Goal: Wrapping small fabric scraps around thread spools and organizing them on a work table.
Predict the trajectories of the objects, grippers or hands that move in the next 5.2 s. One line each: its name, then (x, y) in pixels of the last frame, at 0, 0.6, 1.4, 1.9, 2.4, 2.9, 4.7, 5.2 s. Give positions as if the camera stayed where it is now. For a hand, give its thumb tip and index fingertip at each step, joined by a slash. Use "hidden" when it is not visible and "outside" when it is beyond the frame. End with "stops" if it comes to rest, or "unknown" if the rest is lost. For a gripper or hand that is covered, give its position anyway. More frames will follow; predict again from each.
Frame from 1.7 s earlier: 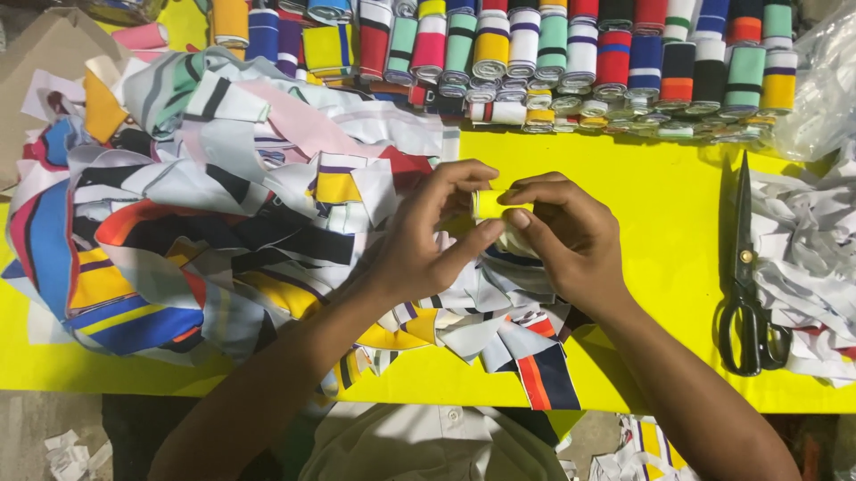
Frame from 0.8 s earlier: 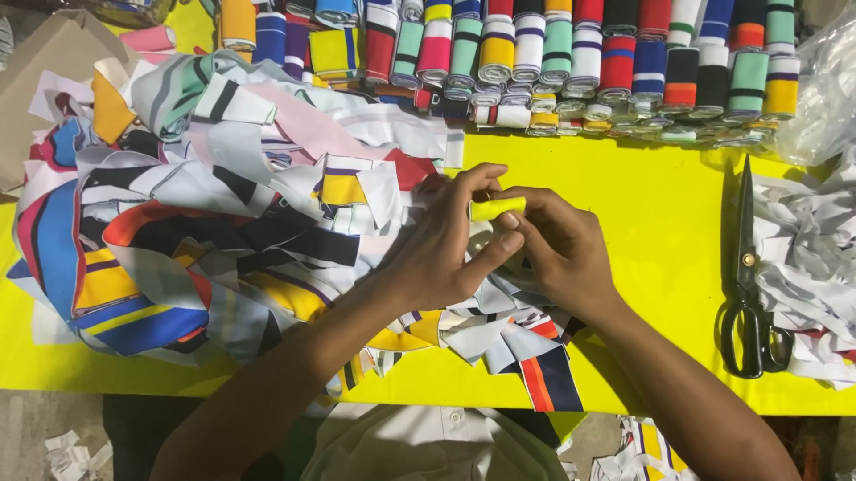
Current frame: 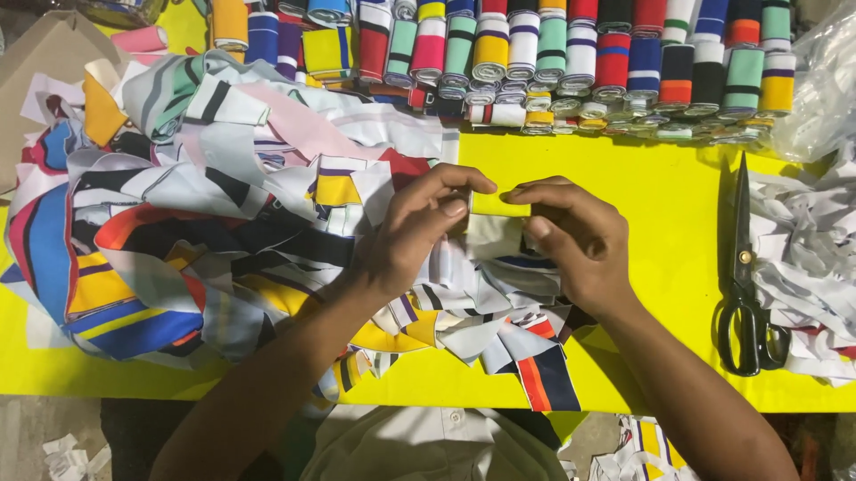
yellow fabric roll: (500, 204) (498, 203) (499, 203) (499, 199) (494, 211) (497, 202) (514, 115) (456, 47)
left hand: (460, 209)/(482, 181) (490, 220)/(489, 195) (487, 225)/(488, 188) (487, 217)/(488, 193) (480, 227)/(486, 193) (491, 217)/(490, 189) (424, 178)/(421, 158) (427, 96)/(395, 11)
right hand: (528, 215)/(515, 194) (516, 221)/(508, 193) (518, 217)/(515, 182) (516, 216)/(507, 186) (513, 222)/(503, 199) (509, 220)/(501, 186) (532, 108)/(552, 93) unknown

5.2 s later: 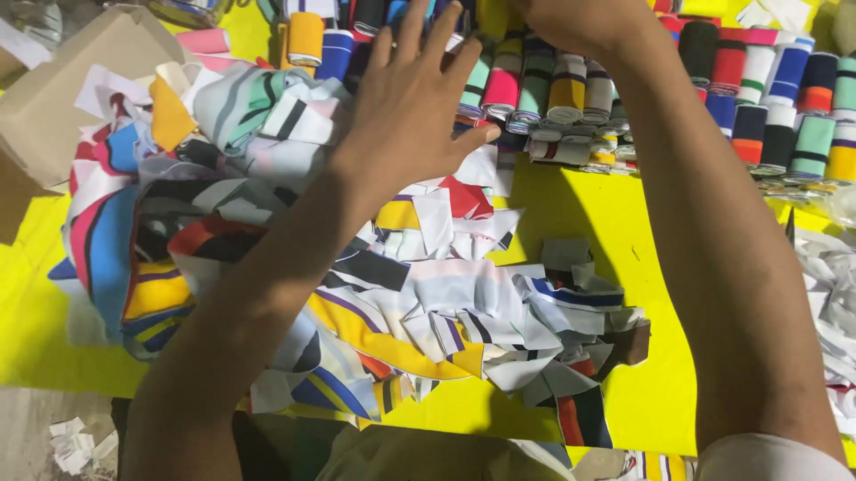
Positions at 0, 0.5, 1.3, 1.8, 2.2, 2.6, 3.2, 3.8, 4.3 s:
yellow fabric roll: (535, 81) (488, 23) (492, 16) (491, 27) stops
red, black and white fabric roll: hidden hidden hidden (435, 67) (431, 79) (485, 163) (567, 240) (562, 248) (558, 241)
left hand: (498, 126)/(476, 39) (475, 110)/(480, 51) (472, 107)/(475, 73) (434, 85)/(423, 49) (437, 93)/(429, 66) (488, 168)/(482, 120) (546, 251)/(538, 227) (559, 262)/(552, 207) (548, 262)/(541, 232)

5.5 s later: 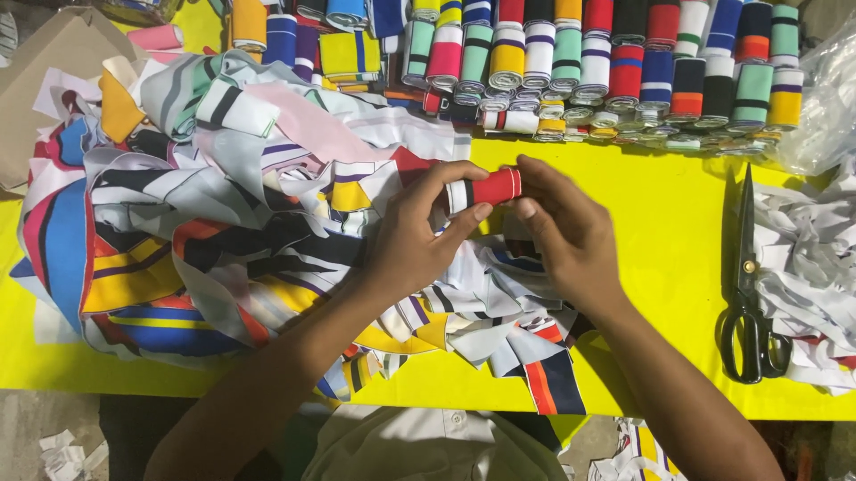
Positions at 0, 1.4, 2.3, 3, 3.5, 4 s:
red, black and white fabric roll: (484, 190) (498, 205) (500, 210) (507, 213) (499, 205) (484, 183)
left hand: (487, 209)/(486, 175) (498, 228)/(497, 190) (497, 229)/(497, 201) (497, 241)/(494, 218) (484, 241)/(503, 194) (468, 204)/(471, 174)
right hand: (521, 206)/(519, 161) (513, 223)/(511, 188) (517, 222)/(510, 190) (522, 220)/(517, 184) (508, 229)/(508, 213) (499, 233)/(484, 216)

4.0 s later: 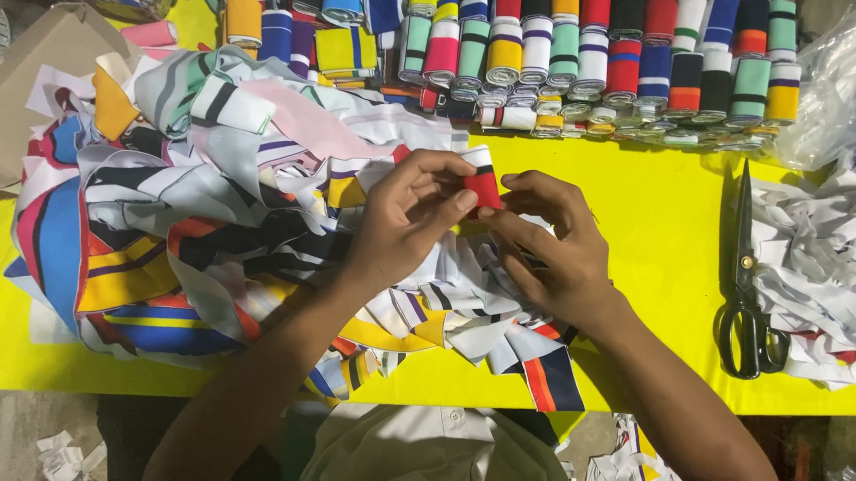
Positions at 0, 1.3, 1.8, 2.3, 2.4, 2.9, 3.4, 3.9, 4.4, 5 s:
red, black and white fabric roll: (481, 179) hidden hidden (445, 6) (450, 7) (461, 8) stops
black fabric strip with red stripe: hidden (524, 227) (524, 227) (524, 227) (524, 227) (514, 224) (543, 231) (565, 242) (520, 221) (516, 201)
left hand: (466, 200)/(469, 170) (448, 74)/(432, 11) (446, 74)/(436, 16) (453, 90)/(441, 14) (458, 92)/(440, 14) (496, 257)/(504, 235) (465, 261)/(482, 248) (517, 270)/(513, 247) (509, 257)/(524, 264) (510, 246)/(501, 206)

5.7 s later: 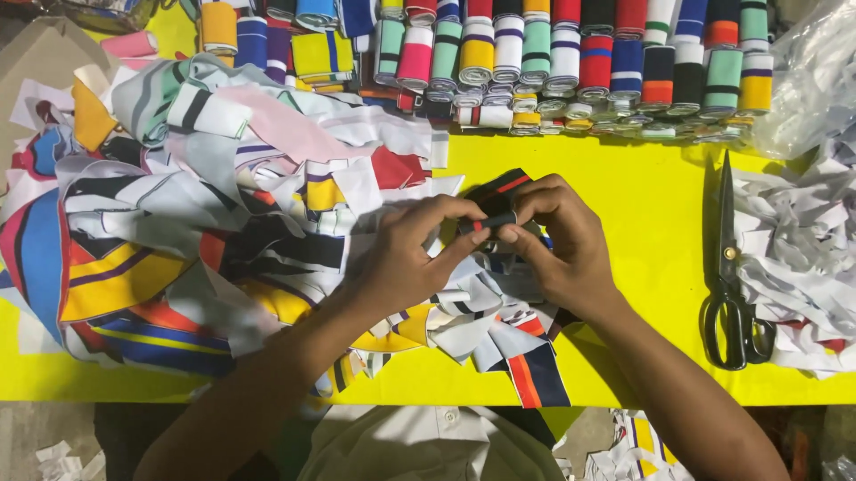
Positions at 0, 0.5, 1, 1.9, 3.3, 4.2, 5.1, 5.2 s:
right hand: (509, 229)/(510, 212) (507, 229)/(497, 217) (504, 227)/(488, 225) (509, 229)/(496, 210) stops

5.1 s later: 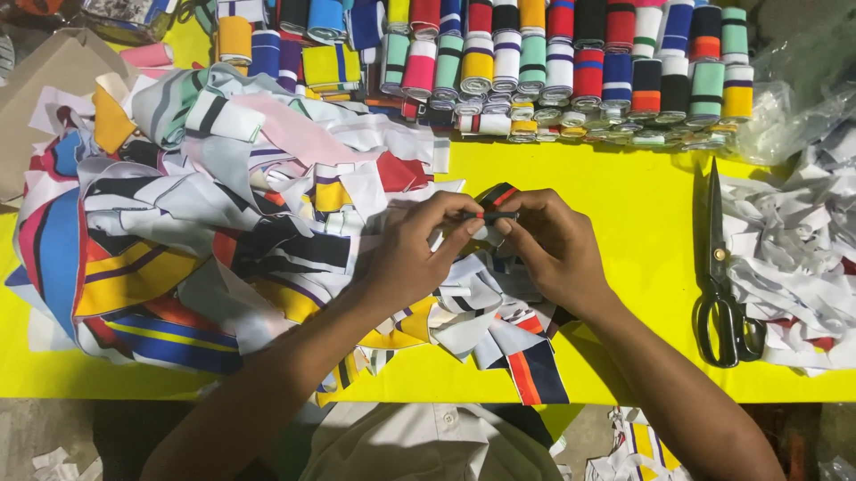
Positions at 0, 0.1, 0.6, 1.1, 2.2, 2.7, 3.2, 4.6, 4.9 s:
black fabric strip with red stripe: (498, 207) (499, 210) (495, 219) stops
right hand: (502, 229)/(496, 205) (501, 234)/(495, 207) (513, 233)/(500, 216) (503, 231)/(497, 205) (510, 228)/(503, 207) (518, 235)/(499, 215) (507, 226)/(499, 203) (503, 230)/(493, 207) (502, 233)/(492, 210)

